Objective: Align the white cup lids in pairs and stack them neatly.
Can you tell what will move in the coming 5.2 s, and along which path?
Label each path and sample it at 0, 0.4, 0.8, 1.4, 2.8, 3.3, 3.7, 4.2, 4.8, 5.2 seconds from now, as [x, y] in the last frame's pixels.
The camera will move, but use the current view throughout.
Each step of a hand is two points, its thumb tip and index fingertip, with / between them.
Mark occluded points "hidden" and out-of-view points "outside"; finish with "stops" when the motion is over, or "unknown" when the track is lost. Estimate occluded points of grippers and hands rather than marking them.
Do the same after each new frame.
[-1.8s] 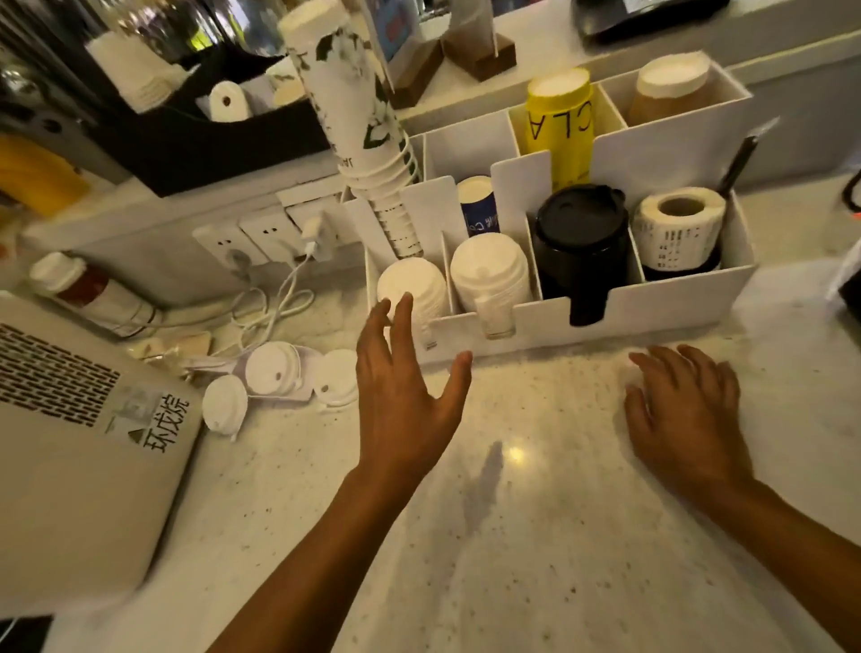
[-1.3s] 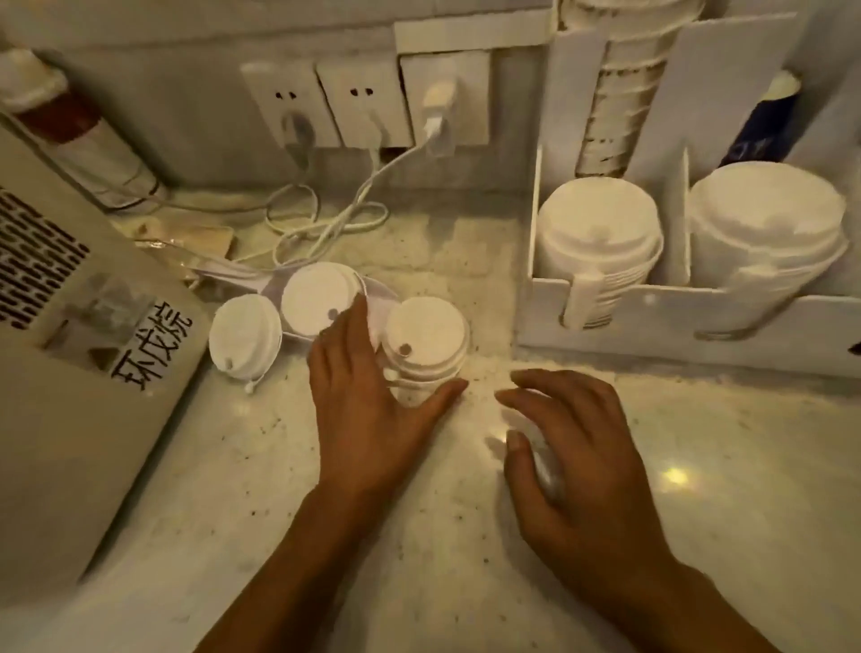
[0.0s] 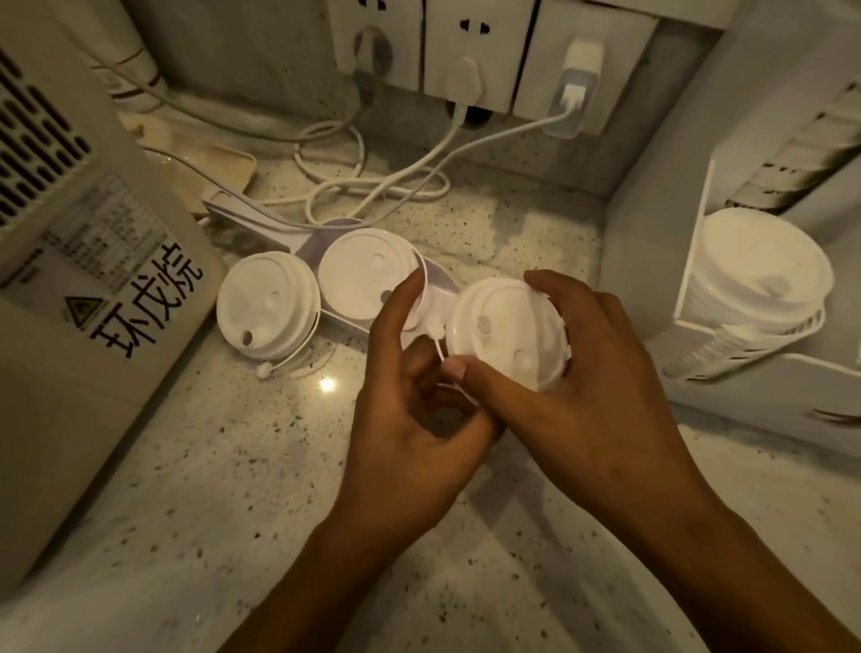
white cup lid: [506, 337] [533, 392] [515, 487] [434, 577] [432, 594] [432, 594] [432, 594] [432, 594] hidden hidden
white cup lid: [268, 304] [268, 304] [268, 304] [265, 303] [522, 404] [596, 427] [508, 445] [465, 511] [441, 575] [450, 562]
left hand: [502, 400]/[426, 278] [486, 404]/[472, 303] [406, 354]/[389, 303] [320, 320]/[210, 282] [548, 499]/[473, 308] [577, 523]/[546, 362] [504, 474]/[525, 405] [441, 512]/[455, 485] [399, 592]/[363, 535] [420, 576]/[377, 527]
right hand: [455, 372]/[520, 267] [485, 472]/[551, 313] [464, 585]/[512, 428] outside/[454, 498] [617, 458]/[567, 399] [670, 485]/[604, 426] [487, 596]/[598, 387] outside/[489, 454] outside/[456, 508] outside/[471, 502]

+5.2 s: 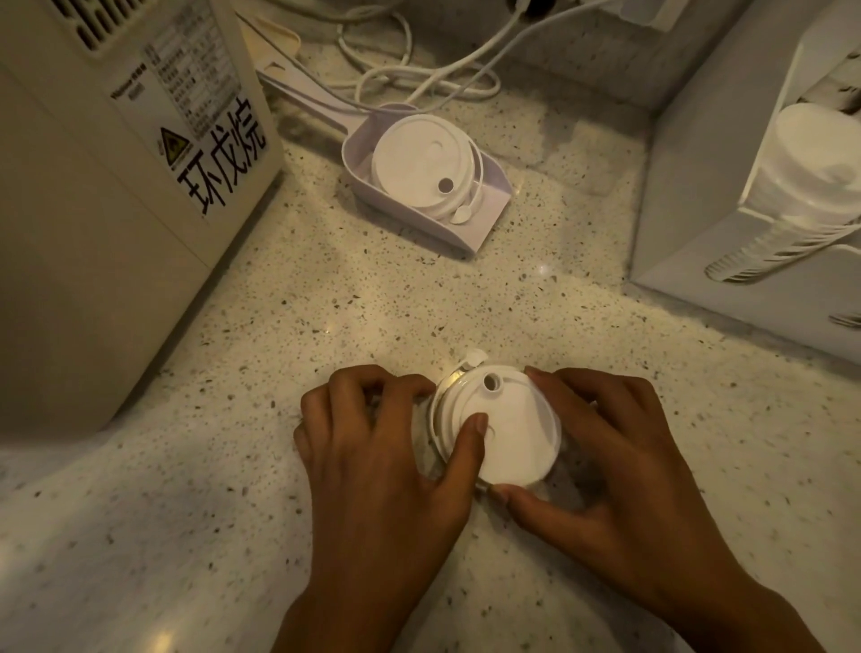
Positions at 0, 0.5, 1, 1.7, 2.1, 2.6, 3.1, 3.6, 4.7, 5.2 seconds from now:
white cup lid: [498, 425] [491, 427] [475, 423] [499, 427] [497, 423] [527, 414] [596, 357] [609, 345] [565, 330] [555, 330]
left hand: [480, 425]/[434, 392] [480, 425]/[427, 380] [463, 407]/[437, 348] [436, 354]/[414, 307] [447, 359]/[422, 319] [488, 328]/[504, 347] [569, 250]/[603, 323] [528, 261]/[574, 311] [502, 221]/[466, 179] [478, 195]/[427, 38]
right hand: [497, 493]/[523, 374] [516, 345]/[530, 291] [492, 295]/[500, 247] [536, 346]/[532, 290] [529, 354]/[524, 303] [567, 351]/[542, 347] [650, 279]/[594, 320] [682, 275]/[609, 308] [602, 297]/[594, 287] [595, 305]/[592, 290]

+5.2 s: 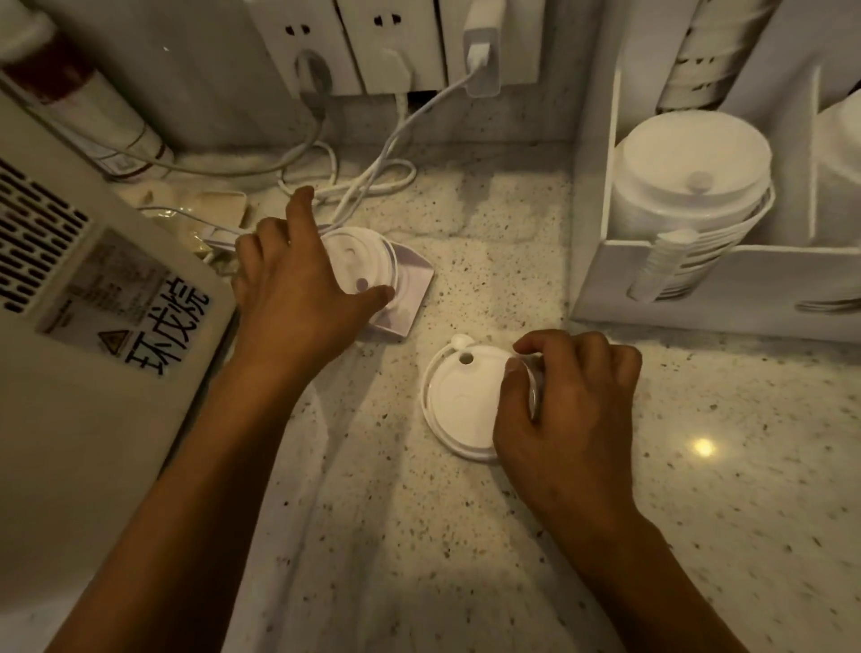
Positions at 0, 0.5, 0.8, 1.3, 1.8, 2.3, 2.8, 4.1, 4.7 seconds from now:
white cup lid: [478, 400] [481, 400] [483, 400] [497, 429] hidden hidden hidden hidden hidden
white cup lid: [355, 265] [349, 238] [411, 299] [494, 327] [481, 391] [472, 400] [466, 395] [495, 467] [497, 461]
left hand: [390, 287]/[304, 183] [393, 267]/[306, 166] [456, 324]/[393, 227] [504, 319]/[453, 276] [440, 369]/[421, 376] [425, 380]/[414, 394] [428, 375]/[417, 365] [430, 404]/[399, 359] [446, 399]/[422, 360]
right hand: [512, 365]/[521, 345] [507, 369]/[520, 338] [507, 368]/[521, 334] [544, 344]/[539, 323] [523, 354]/[525, 325] [508, 355]/[499, 330] [494, 339]/[485, 315] [518, 369]/[500, 354] [509, 449]/[533, 432]

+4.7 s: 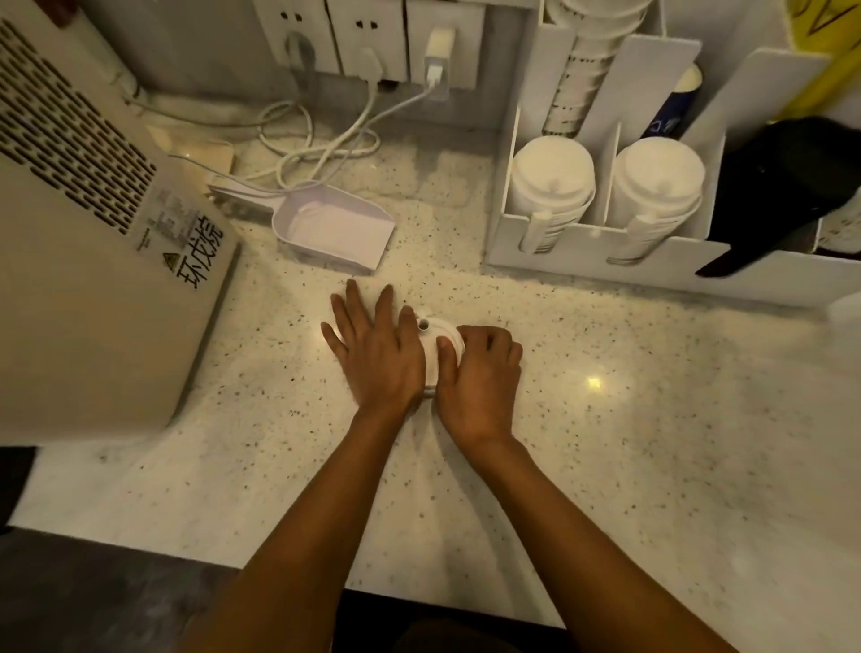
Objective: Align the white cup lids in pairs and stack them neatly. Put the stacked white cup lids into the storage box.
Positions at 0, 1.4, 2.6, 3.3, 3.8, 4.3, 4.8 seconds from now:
white cup lid: [435, 354] [673, 457] [824, 470] [797, 393] [760, 358] [712, 258] [686, 147]
left hand: [405, 309]/[387, 287] [603, 330]/[635, 383] [809, 441]/[793, 404] [778, 401]/[735, 359] [734, 376]/[694, 336] [684, 247]/[656, 223] [668, 125]/[641, 123]
right hand: [443, 338]/[458, 332] [693, 500]/[685, 443] [838, 440]/[796, 417] [828, 420]/[782, 398] [810, 383]/[769, 369] [789, 302]/[743, 292] [677, 359]/[707, 328]

